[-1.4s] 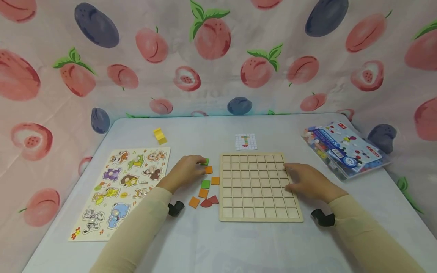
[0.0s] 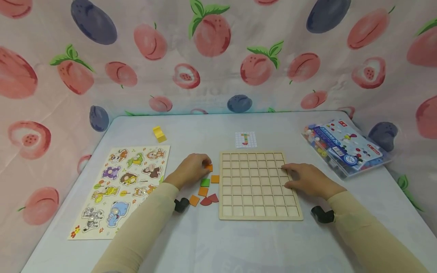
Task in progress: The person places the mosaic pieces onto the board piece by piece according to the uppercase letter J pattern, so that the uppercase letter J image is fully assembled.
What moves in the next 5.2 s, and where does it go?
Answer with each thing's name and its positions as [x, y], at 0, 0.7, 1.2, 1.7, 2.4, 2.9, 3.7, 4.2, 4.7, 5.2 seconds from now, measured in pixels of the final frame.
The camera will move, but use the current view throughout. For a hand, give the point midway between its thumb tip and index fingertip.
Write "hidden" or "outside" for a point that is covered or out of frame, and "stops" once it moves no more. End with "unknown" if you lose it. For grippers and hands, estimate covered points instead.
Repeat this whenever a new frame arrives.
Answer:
orange square tile: [210, 168] [218, 164] [227, 163] [236, 164] [242, 164] stops
left hand: [212, 167] [219, 163] [229, 163] [238, 163] [245, 163] [246, 163] [247, 163] [244, 162] [237, 160] [227, 158]

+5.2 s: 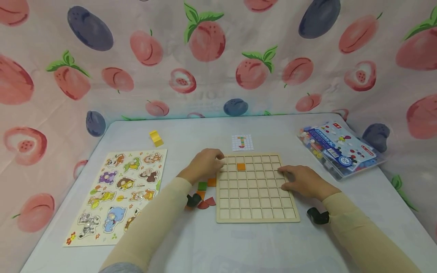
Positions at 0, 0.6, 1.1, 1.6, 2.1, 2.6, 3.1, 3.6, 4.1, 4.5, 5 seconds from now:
green square tile: [201, 162] [201, 162] [201, 162] [202, 162] [201, 162] [201, 162] [205, 160] [214, 159] [226, 160] [233, 161] [241, 163]
left hand: [224, 161] [212, 161] [205, 162] [203, 162] [203, 162] [202, 162] [207, 160] [215, 159] [227, 159] [235, 161] [242, 163]

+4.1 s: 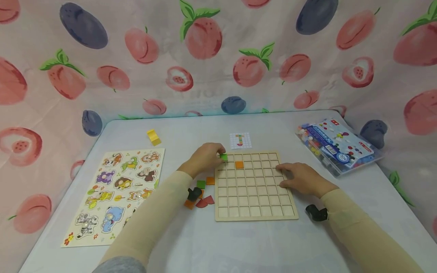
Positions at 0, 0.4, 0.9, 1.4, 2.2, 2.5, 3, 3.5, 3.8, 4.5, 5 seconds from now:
green square tile: [224, 158] [232, 159] [239, 161] [244, 162] [248, 164] stops
left hand: [225, 157] [233, 159] [241, 161] [247, 162] [249, 163] [250, 163] [250, 163] [248, 163] [242, 160] [227, 161] [219, 164]

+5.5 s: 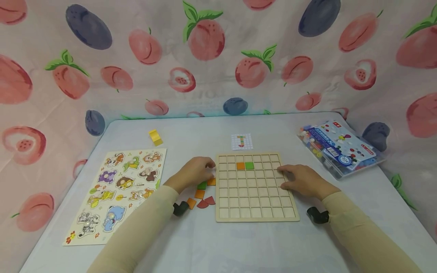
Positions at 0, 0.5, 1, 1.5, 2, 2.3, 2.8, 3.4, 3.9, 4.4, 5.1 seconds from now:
orange square tile: [212, 182] [212, 182] [212, 181] [212, 180] [212, 177] [213, 173] [223, 169] [237, 166] [245, 166] [250, 165] [255, 165]
left hand: [215, 171] [213, 178] [213, 180] [213, 180] [213, 177] [215, 174] [225, 169] [238, 165] [246, 165] [252, 165] [256, 164]

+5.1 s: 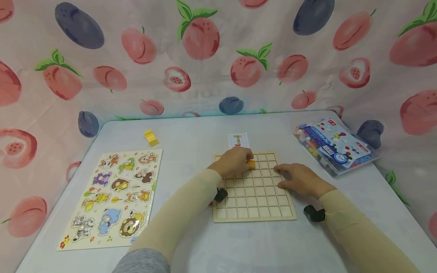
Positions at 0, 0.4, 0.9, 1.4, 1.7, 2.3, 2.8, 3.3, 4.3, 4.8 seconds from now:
left hand: [253, 163] [256, 163] [256, 163] [256, 163] [257, 163] [257, 163] [257, 163] [254, 163] [238, 163] [226, 165]

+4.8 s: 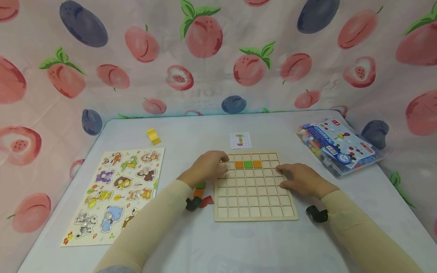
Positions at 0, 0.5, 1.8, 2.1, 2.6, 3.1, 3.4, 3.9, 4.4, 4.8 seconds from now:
orange square tile: [198, 193] [198, 193] [198, 193] [200, 194] [199, 193] [198, 188] [199, 185] stops
green square tile: [201, 185] [201, 185] [201, 185] [201, 185] [201, 185] [201, 181] [202, 178] stops
left hand: [228, 164] [217, 169] [200, 183] [201, 187] [202, 188] [201, 186] [202, 184] stops

